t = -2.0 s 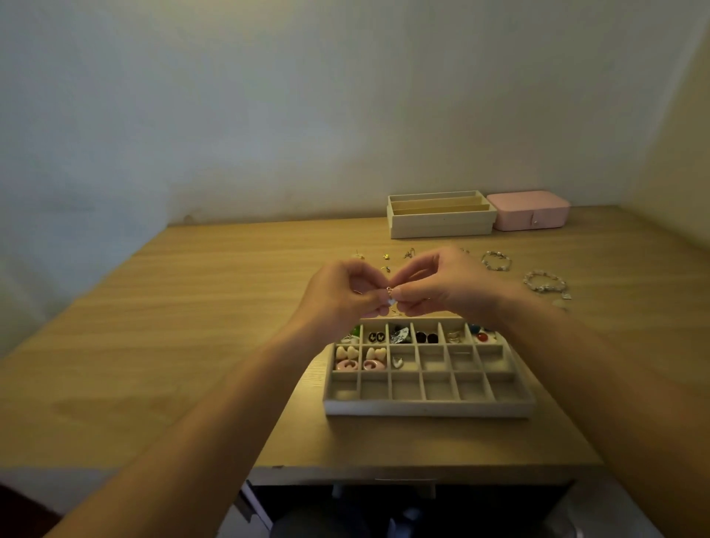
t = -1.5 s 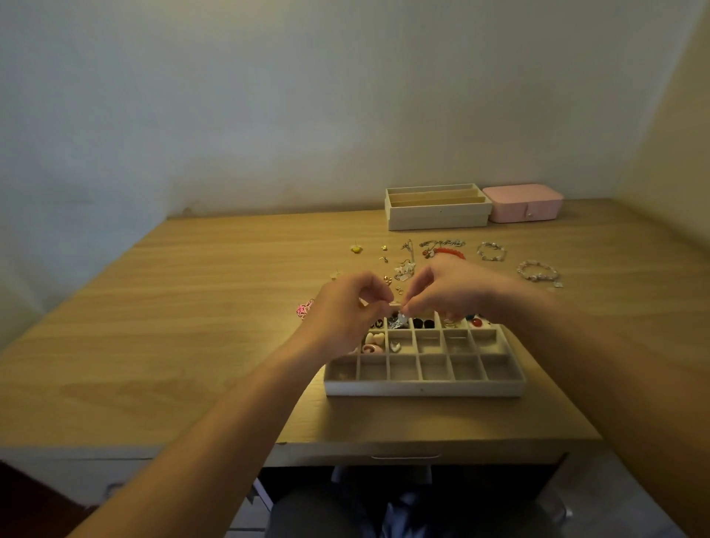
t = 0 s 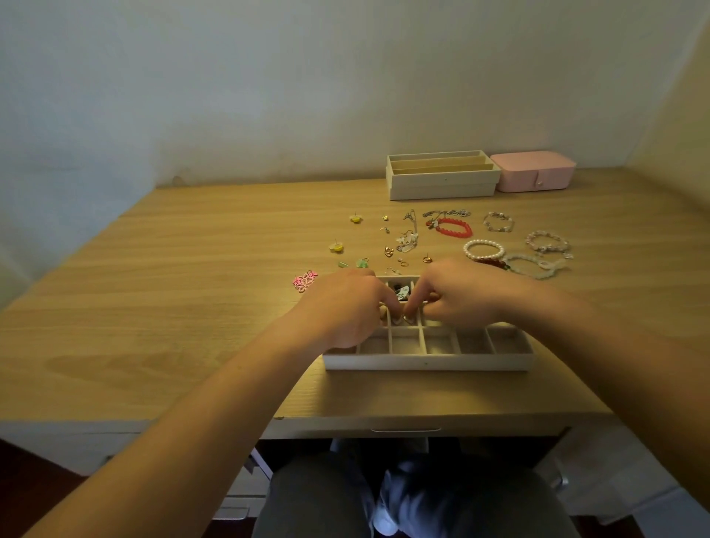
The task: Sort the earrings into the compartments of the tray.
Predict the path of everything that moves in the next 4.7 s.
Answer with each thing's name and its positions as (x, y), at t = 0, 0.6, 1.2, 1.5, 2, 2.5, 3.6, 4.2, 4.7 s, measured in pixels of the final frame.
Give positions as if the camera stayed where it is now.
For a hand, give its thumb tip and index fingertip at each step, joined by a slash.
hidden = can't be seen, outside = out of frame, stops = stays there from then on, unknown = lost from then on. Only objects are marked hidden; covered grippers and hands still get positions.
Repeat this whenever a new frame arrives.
yellow ball earring: (337, 249) (337, 249) (337, 249) (357, 233) (397, 203) (406, 209) (434, 310) stops
left hand: (373, 300)/(408, 306) (376, 295)/(403, 307) (325, 248)/(333, 228) (343, 241)/(347, 236) (392, 203)/(389, 201) (394, 211)/(392, 215) (405, 284)/(413, 283) (408, 303)/(422, 303) (417, 306)/(431, 303)
right hand: (414, 308)/(396, 319) (413, 293)/(396, 304) (383, 226)/(370, 224) (384, 214)/(371, 217) (396, 210)/(391, 204) (403, 214)/(400, 213) (427, 313)/(425, 305) (423, 311)/(424, 306) (433, 313)/(429, 310)

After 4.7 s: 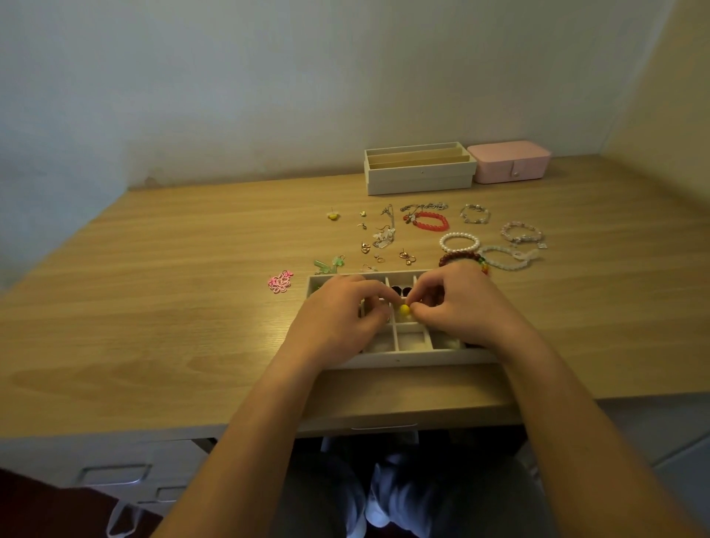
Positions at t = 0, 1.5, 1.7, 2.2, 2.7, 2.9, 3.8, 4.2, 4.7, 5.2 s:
yellow ball earring: (333, 215) (333, 215) (333, 215) (341, 214) (352, 212) (358, 211) (410, 298) (409, 305) stops
left hand: (390, 303)/(403, 299) (348, 250)/(346, 253) (326, 231)/(328, 231) (332, 215)/(340, 213) (360, 195)/(357, 192) (361, 196)/(359, 204) (401, 299)/(404, 295) (400, 298)/(407, 299) (402, 305)/(412, 299) (400, 306)/(406, 301)
right hand: (407, 308)/(402, 306) (380, 240)/(370, 251) (367, 216)/(354, 220) (367, 196)/(356, 189) (356, 193)/(353, 185) (357, 204)/(361, 192) (401, 299)/(403, 295) (402, 308)/(403, 303) (408, 315)/(408, 309) (410, 310)/(406, 303)

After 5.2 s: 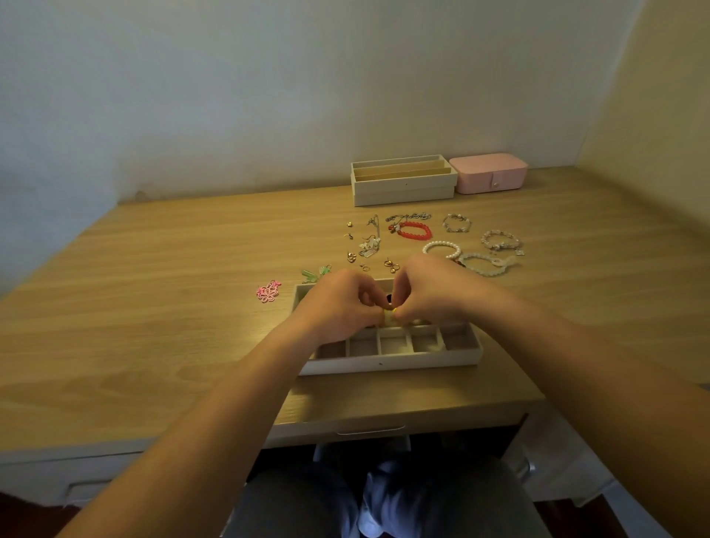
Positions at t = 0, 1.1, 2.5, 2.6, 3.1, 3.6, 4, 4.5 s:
pink flower earring: (263, 294) (263, 294) (263, 295) (263, 295) (282, 273) (351, 262) (382, 247) (402, 256)
left hand: (383, 313)/(389, 307) (372, 304)/(388, 304) (265, 289)/(260, 286) (265, 292)/(257, 288) (285, 261)/(282, 251) (349, 252)/(353, 236) (373, 252)/(380, 239) (382, 259)/(393, 251)
right hand: (393, 316)/(390, 310) (395, 315)/(388, 309) (288, 252)/(276, 258) (290, 249)/(279, 256) (289, 267)/(285, 253) (355, 270)/(348, 263) (391, 252)/(383, 250) (420, 254)/(403, 252)

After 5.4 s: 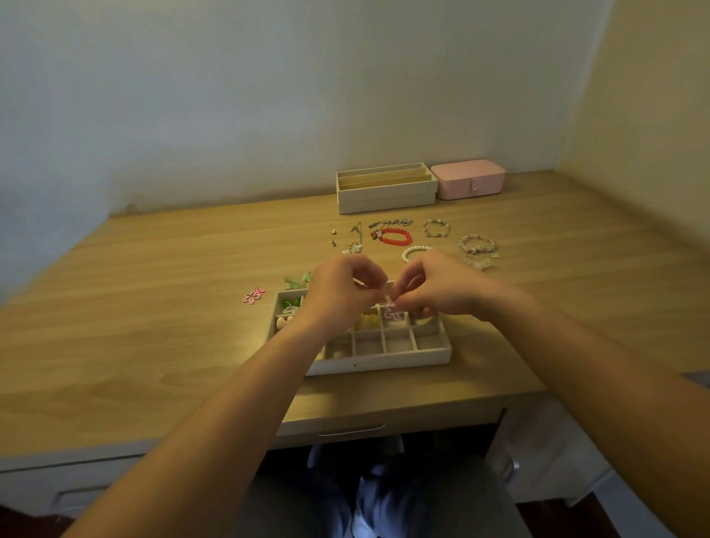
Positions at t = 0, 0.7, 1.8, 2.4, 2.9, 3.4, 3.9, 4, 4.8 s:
pink flower earring: (254, 295) (254, 295) (254, 295) (254, 295) (272, 280) (292, 262) (366, 262) (372, 263) (388, 264)
left hand: (386, 295)/(385, 282) (385, 309)/(387, 295) (368, 289)/(374, 279) (230, 296)/(245, 282) (264, 286)/(265, 283) (291, 245)/(293, 241) (366, 251)/(366, 246) (376, 252)/(371, 245) (381, 262)/(382, 256)
right hand: (397, 306)/(393, 303) (399, 315)/(390, 314) (407, 303)/(387, 309) (311, 261)/(296, 267) (269, 260)/(255, 267) (297, 246)/(293, 237) (361, 252)/(361, 239) (368, 255)/(367, 241) (391, 253)/(384, 250)

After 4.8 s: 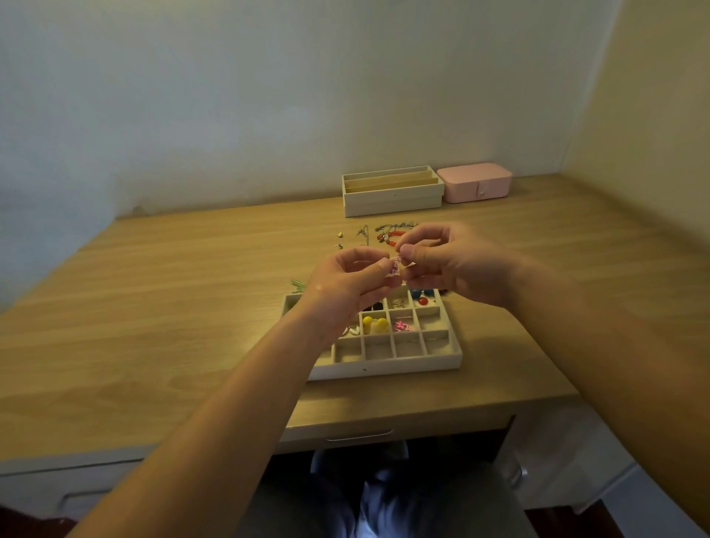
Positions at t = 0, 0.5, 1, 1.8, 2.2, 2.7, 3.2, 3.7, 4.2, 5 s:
pink flower earring: (397, 267) (394, 277) (401, 284) (415, 293) (412, 315) (404, 317) (403, 319) (403, 321) hidden hidden
left hand: (391, 265)/(392, 259) (390, 272)/(385, 267) (398, 279)/(389, 274) (403, 315)/(399, 321) (402, 308)/(402, 317) (398, 300)/(393, 317) (400, 305)/(396, 311) (398, 309)/(397, 316) (397, 312)/(398, 305) (400, 315)/(398, 315)
right hand: (401, 256)/(394, 253) (403, 261)/(397, 257) (399, 283)/(398, 275) (422, 290)/(418, 287) (419, 308)/(408, 307) (407, 316)/(397, 311) (403, 317)/(402, 316) (404, 316)/(396, 316) (408, 314)/(400, 319) (412, 312)/(410, 313)

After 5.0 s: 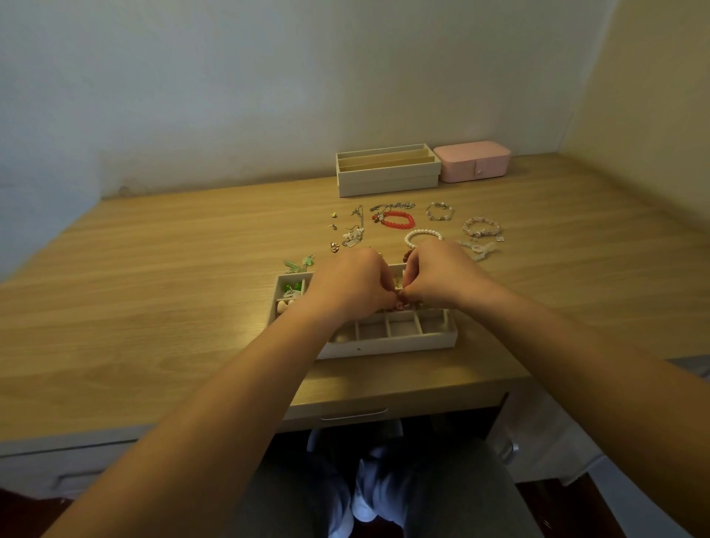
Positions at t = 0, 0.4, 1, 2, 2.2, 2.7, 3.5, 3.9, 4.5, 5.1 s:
green flower dangle earring: (307, 262) (307, 262) (307, 262) (307, 262) (307, 262) (308, 251) (310, 233) (313, 224) (323, 238) (322, 228)
left hand: (395, 295)/(393, 294) (390, 289)/(386, 284) (375, 276)/(387, 282) (280, 263)/(288, 262) (282, 256)/(289, 251) (312, 257)/(308, 252) (308, 227)/(310, 221) (310, 229)/(310, 221) (316, 236)/(319, 229) (314, 228)/(313, 225)
right hand: (407, 291)/(405, 293) (412, 285)/(408, 290) (398, 293)/(408, 289) (358, 251)/(365, 257) (342, 233)/(350, 240) (318, 224)/(324, 229) (312, 233)/(308, 226) (325, 217)/(317, 213) (327, 222)/(320, 218) (328, 216)/(331, 221)

